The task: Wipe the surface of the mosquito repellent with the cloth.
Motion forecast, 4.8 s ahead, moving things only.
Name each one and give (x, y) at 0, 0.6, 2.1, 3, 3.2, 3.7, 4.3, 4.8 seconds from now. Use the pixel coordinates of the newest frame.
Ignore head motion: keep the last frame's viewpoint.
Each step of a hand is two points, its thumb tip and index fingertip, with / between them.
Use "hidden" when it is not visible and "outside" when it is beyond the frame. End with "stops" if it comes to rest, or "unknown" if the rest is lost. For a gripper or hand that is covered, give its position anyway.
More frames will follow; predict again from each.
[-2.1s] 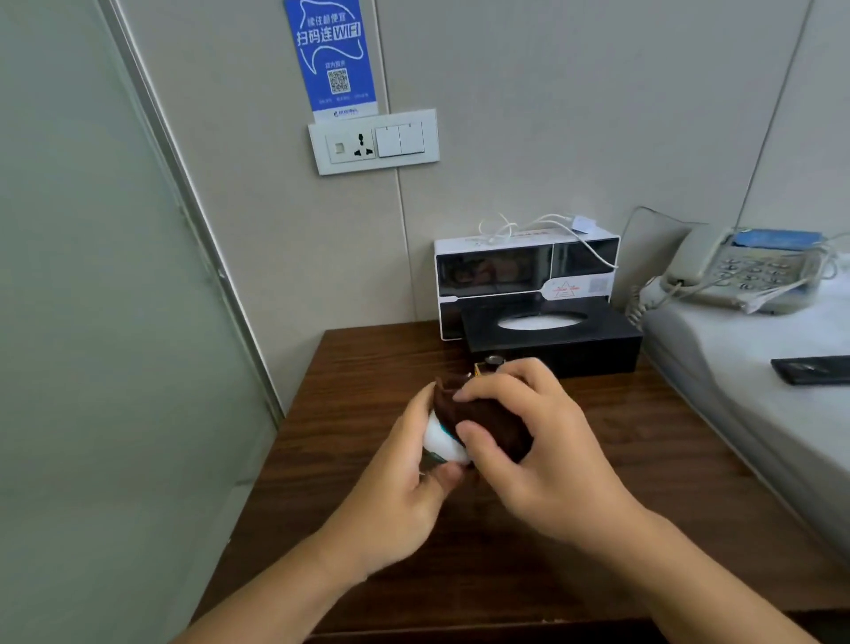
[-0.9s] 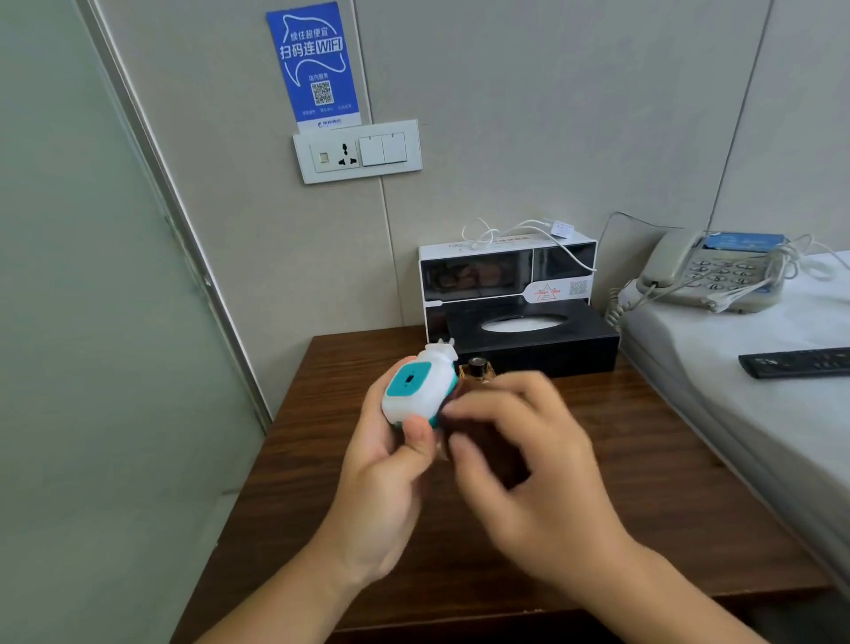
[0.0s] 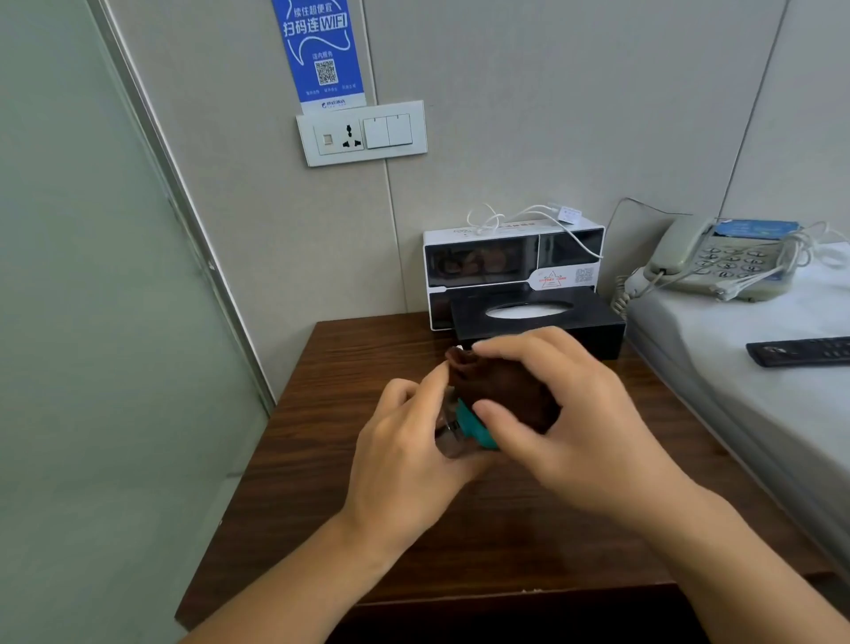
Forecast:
white and teal mosquito repellent: (471, 424) (454, 382) (447, 393) (456, 353) (438, 356) (503, 340) (550, 342) (556, 340)
dark brown cloth: (507, 390) (500, 424) (513, 391) (570, 388) (572, 385) (647, 372) (658, 368) (664, 372)
left hand: (500, 449)/(461, 360) (468, 427)/(444, 345) (464, 434)/(447, 349) (445, 388)/(447, 349) (472, 391)/(458, 348) (526, 330)/(512, 311) (554, 364)/(564, 318) (579, 352)/(584, 291)
right hand: (484, 404)/(477, 348) (487, 448)/(471, 410) (493, 422)/(470, 387) (546, 383)/(531, 352) (551, 380)/(536, 349) (620, 356)/(604, 334) (637, 362)/(622, 341) (656, 364)/(643, 349)

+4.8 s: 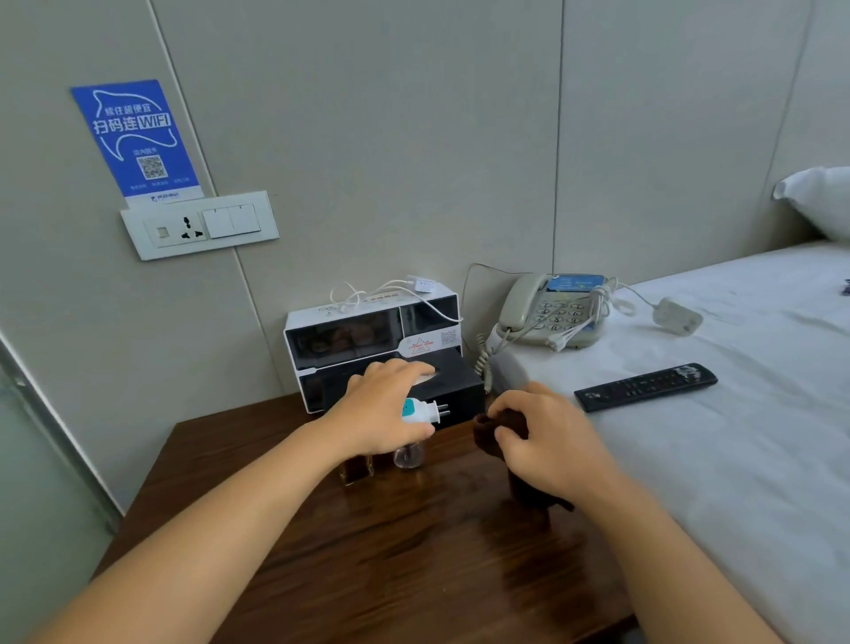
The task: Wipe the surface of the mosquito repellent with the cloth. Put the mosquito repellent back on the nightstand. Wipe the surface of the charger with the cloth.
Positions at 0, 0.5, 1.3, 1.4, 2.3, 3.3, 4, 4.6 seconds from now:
dark brown cloth: (506, 436) (676, 421) (767, 390) (766, 392) (569, 429) (369, 553) (343, 532) (348, 546)
white charger with cable: (676, 316) (676, 316) (677, 319) (684, 317) (414, 338) (260, 531) (290, 550) (296, 546)
left hand: (436, 425)/(435, 363) (562, 350)/(566, 305) (680, 319)/(657, 306) (685, 313)/(667, 302) (389, 362)/(396, 306) (266, 565)/(255, 503) (305, 582)/(290, 511) (306, 584)/(294, 510)
right hand: (498, 429)/(486, 416) (621, 367)/(617, 360) (730, 341)/(732, 334) (728, 340)/(729, 334) (502, 359)/(497, 351) (322, 496)/(336, 468) (327, 547)/(311, 509) (338, 558)/(301, 525)

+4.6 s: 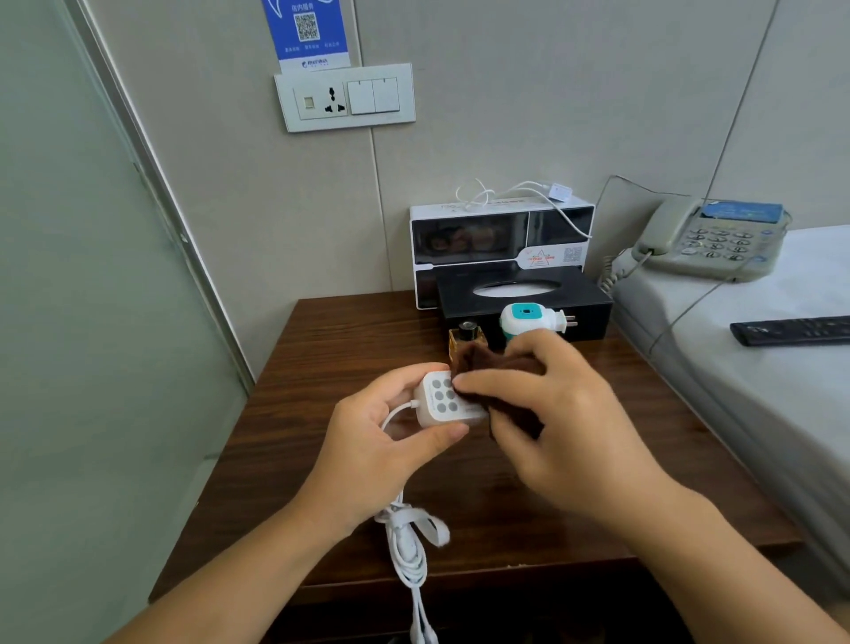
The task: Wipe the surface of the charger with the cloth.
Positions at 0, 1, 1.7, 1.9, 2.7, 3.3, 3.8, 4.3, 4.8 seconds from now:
dark brown cloth: (505, 405) (487, 416) (490, 447) (535, 395) (462, 417) (487, 405) (503, 404) (497, 412) (504, 403)
white charger with cable: (446, 398) (436, 405) (428, 372) (424, 371) (429, 362) (415, 382) (432, 391) (431, 401) (427, 393)
left hand: (454, 432)/(446, 368) (454, 434)/(453, 372) (434, 402)/(420, 351) (424, 397)/(417, 359) (415, 388)/(424, 337) (438, 406)/(438, 342) (445, 415)/(440, 366) (442, 405)/(443, 384) (455, 419)/(434, 354)
right hand: (494, 414)/(459, 378) (473, 432)/(450, 389) (474, 453)/(456, 423) (509, 387)/(500, 356) (440, 419)/(444, 394) (455, 394)/(468, 374) (481, 373)/(474, 346) (472, 408)/(464, 371) (467, 395)/(479, 366)

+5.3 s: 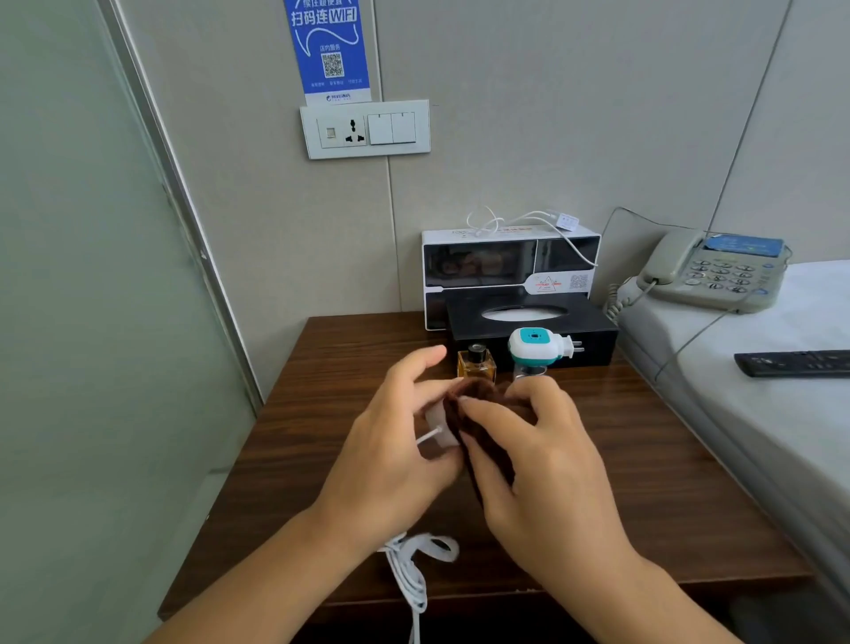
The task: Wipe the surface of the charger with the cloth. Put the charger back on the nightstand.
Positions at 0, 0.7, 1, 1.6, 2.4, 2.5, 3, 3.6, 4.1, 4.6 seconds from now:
dark brown cloth: (487, 432) (631, 431) (638, 430) (579, 536) (709, 505) (698, 488) (676, 455) (840, 449) outside outside
white charger with cable: (442, 422) (463, 277) (497, 235) (438, 429) (551, 427) (555, 408) (549, 391) (672, 322) stops
left hand: (463, 446)/(446, 355) (460, 307)/(455, 235) (511, 273)/(505, 188) (446, 457)/(436, 393) (570, 446)/(558, 396) (568, 424)/(560, 377) (549, 398)/(529, 356) (632, 332)/(633, 307) (689, 285)/(685, 225) (709, 291)/(690, 220)
right hand: (471, 447)/(463, 402) (612, 354)/(607, 340) (613, 358)/(613, 347) (493, 492)/(505, 416) (628, 455)/(626, 428) (621, 440)/(619, 414) (617, 403)/(640, 386) (747, 367)/(784, 371) outside (769, 287)/(768, 251)

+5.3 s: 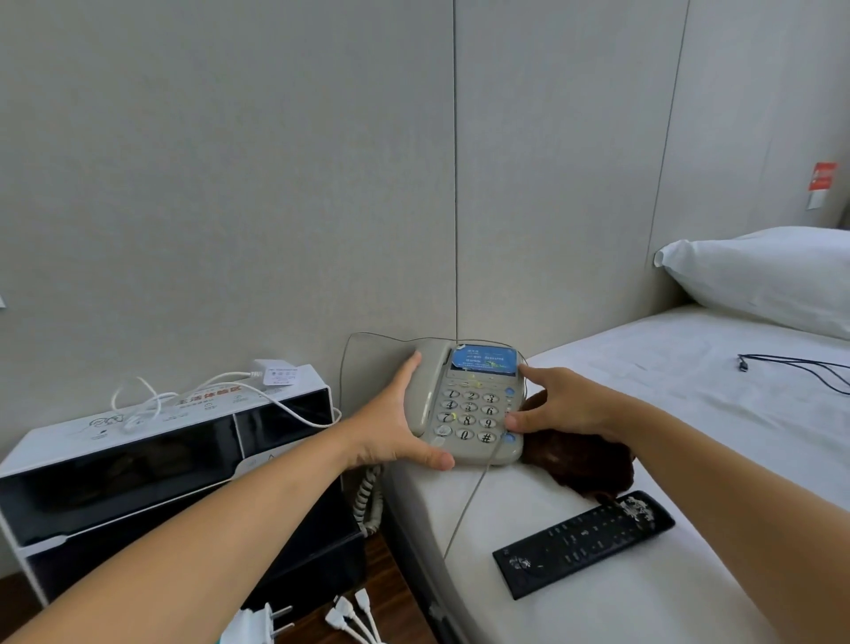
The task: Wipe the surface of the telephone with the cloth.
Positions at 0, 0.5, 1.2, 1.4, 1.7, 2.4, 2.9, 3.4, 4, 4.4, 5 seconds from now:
dark brown cloth: (580, 454) (610, 329) outside hidden hidden outside hidden outside outside outside outside
grey corded telephone: (467, 402) (462, 249) hidden hidden hidden hidden hidden hidden hidden hidden hidden
left hand: (457, 473)/(421, 356) (445, 331)/(393, 197) unknown
right hand: (503, 421)/(510, 366) (516, 265)/(522, 208) unknown

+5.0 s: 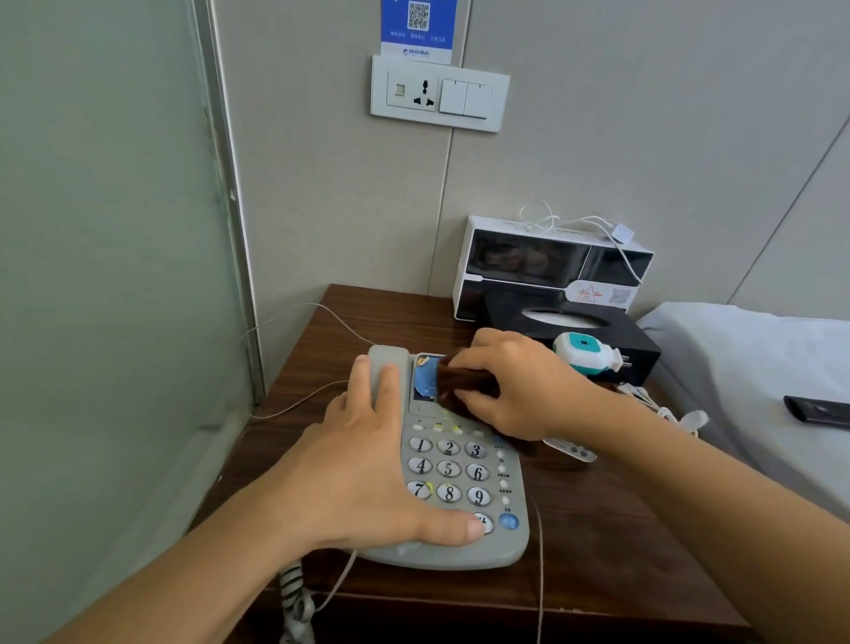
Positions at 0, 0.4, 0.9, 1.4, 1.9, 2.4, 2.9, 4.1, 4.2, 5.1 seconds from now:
dark brown cloth: (464, 384) (492, 397) (461, 384) (450, 400) (446, 385) (480, 430) (456, 412) (462, 422) (467, 415) (464, 405)
left hand: (481, 538)/(398, 355) (482, 534)/(397, 355) (483, 533)/(405, 357) (481, 529)/(399, 357) (480, 532)/(403, 357) (482, 532)/(401, 357) (484, 528)/(410, 360) (484, 517)/(400, 359) (483, 517)/(403, 359) (464, 562)/(417, 370)
right hand: (458, 394)/(443, 382) (482, 398)/(476, 393) (456, 402)/(436, 381) (441, 409)/(423, 399) (443, 397)/(426, 388) (468, 443)/(454, 439) (446, 419)/(429, 411) (456, 400)/(442, 377) (450, 433)/(438, 384) (457, 412)/(437, 385)

